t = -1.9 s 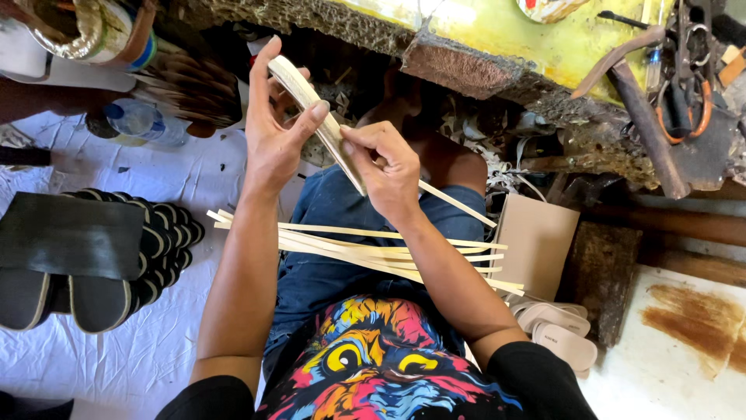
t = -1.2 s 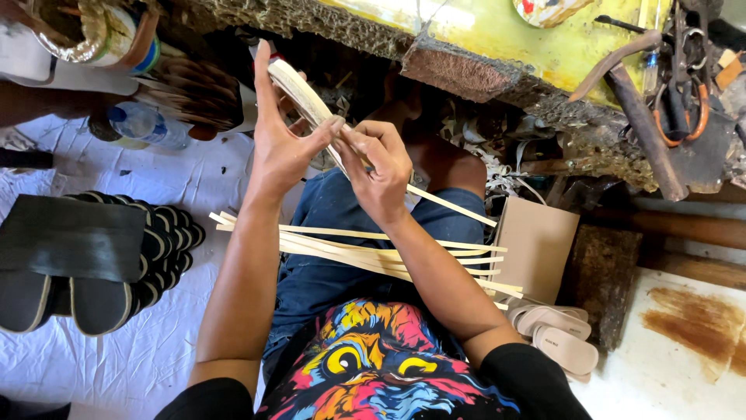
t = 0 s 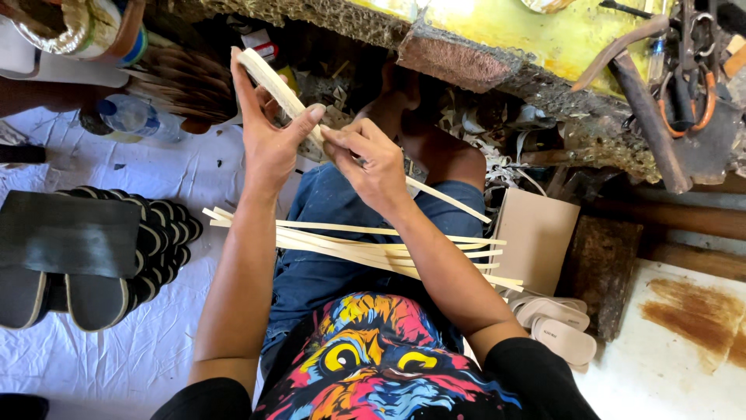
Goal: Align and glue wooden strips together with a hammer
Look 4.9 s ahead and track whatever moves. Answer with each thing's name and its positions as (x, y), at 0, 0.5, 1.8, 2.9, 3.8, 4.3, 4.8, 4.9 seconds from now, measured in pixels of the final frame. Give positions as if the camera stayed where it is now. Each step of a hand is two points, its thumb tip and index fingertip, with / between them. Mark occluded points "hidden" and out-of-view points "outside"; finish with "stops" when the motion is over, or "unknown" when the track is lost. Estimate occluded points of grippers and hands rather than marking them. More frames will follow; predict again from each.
sandal sole with cream edging strip: (296, 110) (301, 113) (300, 105) (311, 104) (304, 107) (297, 104) (291, 114) (290, 114)
left hand: (319, 106)/(234, 54) (330, 117)/(231, 59) (318, 115)/(254, 67) (315, 108)/(259, 63) (320, 109)/(260, 67) (317, 109)/(252, 73) (324, 118)/(255, 86) (325, 119)/(253, 87)
right hand: (330, 147)/(323, 131) (330, 150)/(332, 124) (340, 140)/(335, 126) (338, 122)/(333, 120) (344, 146)/(339, 134) (331, 157)/(335, 138) (344, 163)/(339, 141) (344, 164)/(339, 149)

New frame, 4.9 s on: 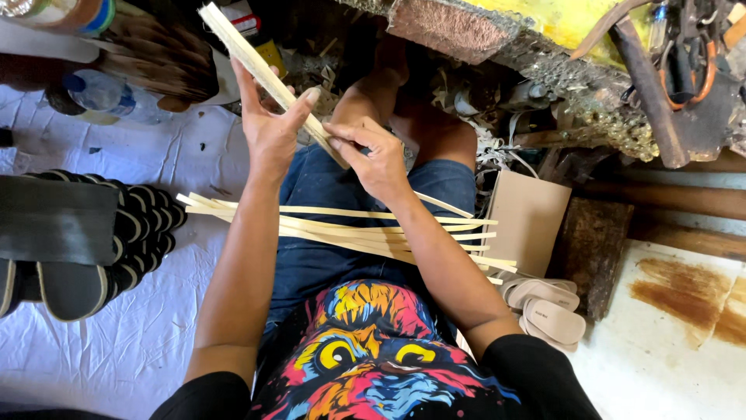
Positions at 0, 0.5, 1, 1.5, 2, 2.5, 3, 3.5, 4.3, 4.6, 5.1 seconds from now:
sandal sole with cream edging strip: (274, 86) (271, 83) (266, 85) (269, 91) (273, 96) (308, 145) (288, 151) (293, 148) (297, 148) (295, 148) (291, 145)
left hand: (311, 93)/(233, 58) (310, 87)/(226, 56) (303, 83)/(217, 56) (301, 87)/(217, 62) (295, 85)/(223, 72) (356, 181)/(353, 136) (339, 172)/(342, 163) (335, 164)/(349, 164) (345, 163)/(350, 156) (345, 161)/(350, 157) (341, 152)/(347, 148)
right hand: (333, 142)/(327, 125) (327, 146)/(324, 124) (335, 152)/(330, 140) (320, 132)/(337, 144) (324, 153)/(342, 140) (350, 169)/(358, 157) (373, 171)/(371, 167) (368, 171)/(363, 160) (366, 162)/(362, 152) (365, 164)/(359, 156) (345, 153)/(358, 153)

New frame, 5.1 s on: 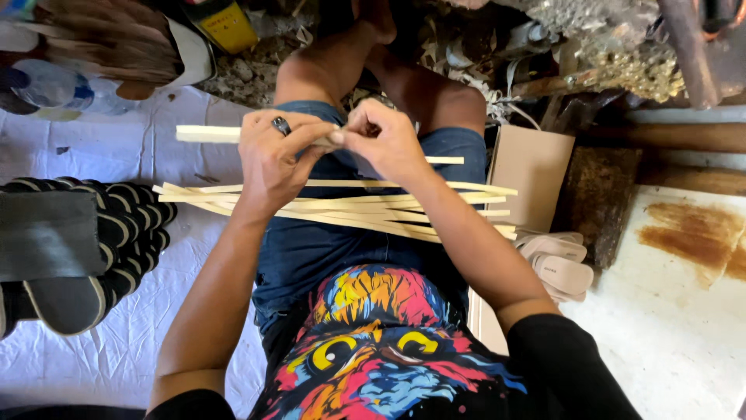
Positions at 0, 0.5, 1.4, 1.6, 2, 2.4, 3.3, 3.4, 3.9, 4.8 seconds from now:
sandal sole with cream edging strip: (276, 136) (339, 163) (336, 174) (334, 173) (336, 179) (339, 182) (338, 141) (339, 138) (340, 119) (284, 142)
left hand: (333, 139)/(339, 134) (366, 171)/(368, 149) (358, 177)/(356, 163) (357, 181)/(353, 160) (363, 185)/(358, 167) (361, 186)/(360, 175) (339, 146)/(333, 121) (342, 147)/(335, 123) (339, 130)/(330, 101) (279, 147)/(275, 121)
right hand: (337, 137)/(352, 136) (374, 185)/(376, 163) (387, 176)/(377, 172) (392, 167)/(380, 165) (397, 177)/(387, 176) (389, 184)/(382, 181) (382, 147)/(373, 132) (379, 145)/(371, 133) (382, 106)/(373, 108) (325, 150)/(316, 133)

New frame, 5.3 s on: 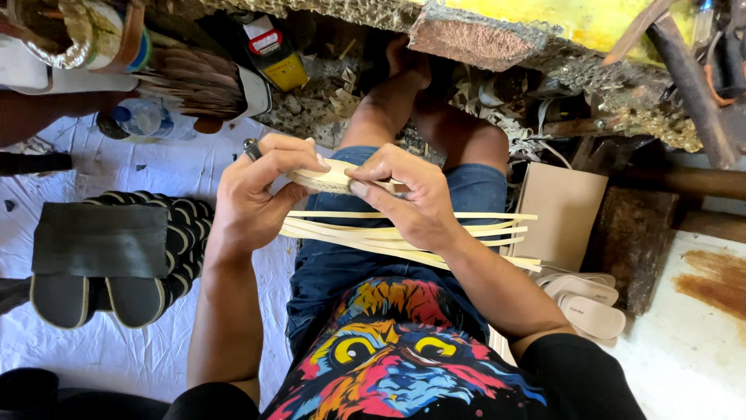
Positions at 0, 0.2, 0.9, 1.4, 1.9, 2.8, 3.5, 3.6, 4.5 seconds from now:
sandal sole with cream edging strip: (324, 177) (326, 178) (356, 191) (396, 186) (420, 199) (399, 200) (398, 201) (398, 201) (404, 198)
left hand: (323, 182)/(320, 169) (324, 183)/(322, 170) (363, 192)/(369, 183) (377, 193)/(375, 175) (377, 206)/(382, 192) (369, 206)/(376, 193) (368, 204)/(376, 196) (368, 204)/(377, 197) (375, 199)/(377, 191)
right hand: (355, 186)/(351, 177) (355, 187)/(349, 184) (371, 196)/(387, 196) (410, 192)/(415, 178) (400, 200)/(404, 199) (401, 200)/(401, 198) (399, 199)/(397, 199) (399, 200)/(396, 201) (384, 200)/(393, 199)

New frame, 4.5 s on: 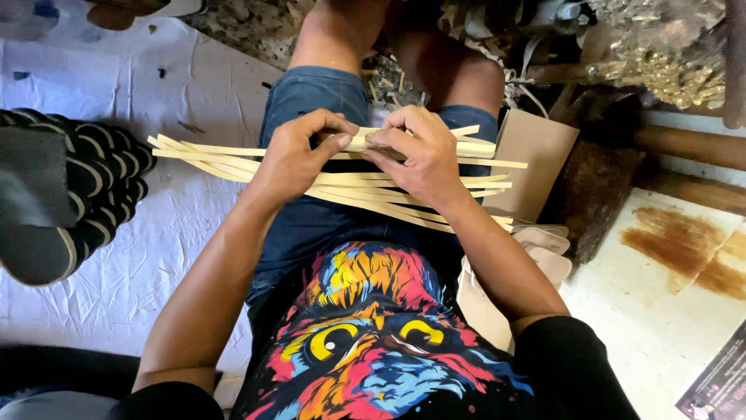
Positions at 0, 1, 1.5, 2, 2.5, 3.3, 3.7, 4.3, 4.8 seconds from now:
sandal sole with cream edging strip: (385, 141) (398, 140) (408, 140) (408, 139) (406, 138) (404, 139) (405, 140) (399, 141) (409, 137)
left hand: (349, 140)/(351, 130) (372, 140)/(378, 125) (374, 137)/(384, 130) (374, 138)/(387, 132) (376, 139)/(389, 127) (374, 142)/(385, 137) (376, 147)/(385, 133) (390, 168)/(411, 121) (400, 148)/(410, 124)
right hand: (362, 142)/(373, 141) (392, 139)/(382, 132) (424, 136)/(421, 136) (428, 129)/(425, 134) (426, 134)/(419, 138) (396, 141)/(402, 139) (396, 139)/(407, 136) (404, 145)/(415, 139) (438, 130)/(442, 131)

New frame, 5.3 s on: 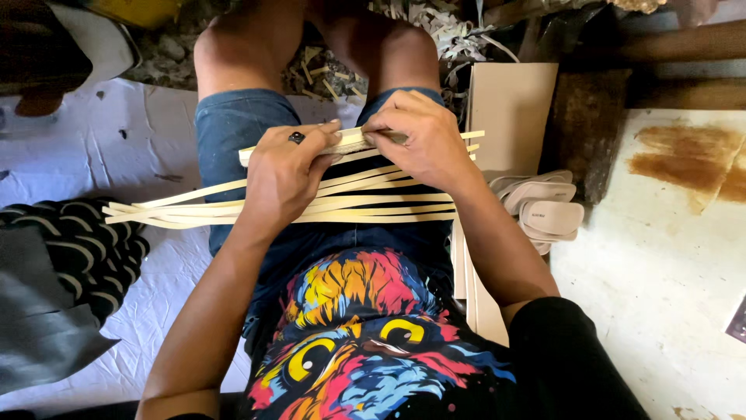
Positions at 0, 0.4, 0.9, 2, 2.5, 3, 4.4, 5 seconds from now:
sandal sole with cream edging strip: (342, 142) (336, 144) (330, 146) (332, 148) (337, 138) (344, 139) (363, 135) (356, 139)
orange-handled scissors: hidden hidden hidden hidden hidden (680, 28) (404, 202) (487, 145)
left hand: (337, 154)/(338, 143) (334, 159)/(335, 140) (322, 157)/(327, 130) (348, 150)/(351, 129) (348, 136)/(350, 115) (365, 146)/(366, 127) (373, 138)/(375, 130) (376, 146)/(379, 135)
right hand: (366, 131)/(369, 133) (351, 137)/(370, 132) (330, 145)/(365, 128) (376, 142)/(378, 132) outside (671, 13)/outside (392, 217)/(398, 218) (473, 168)/(490, 152)

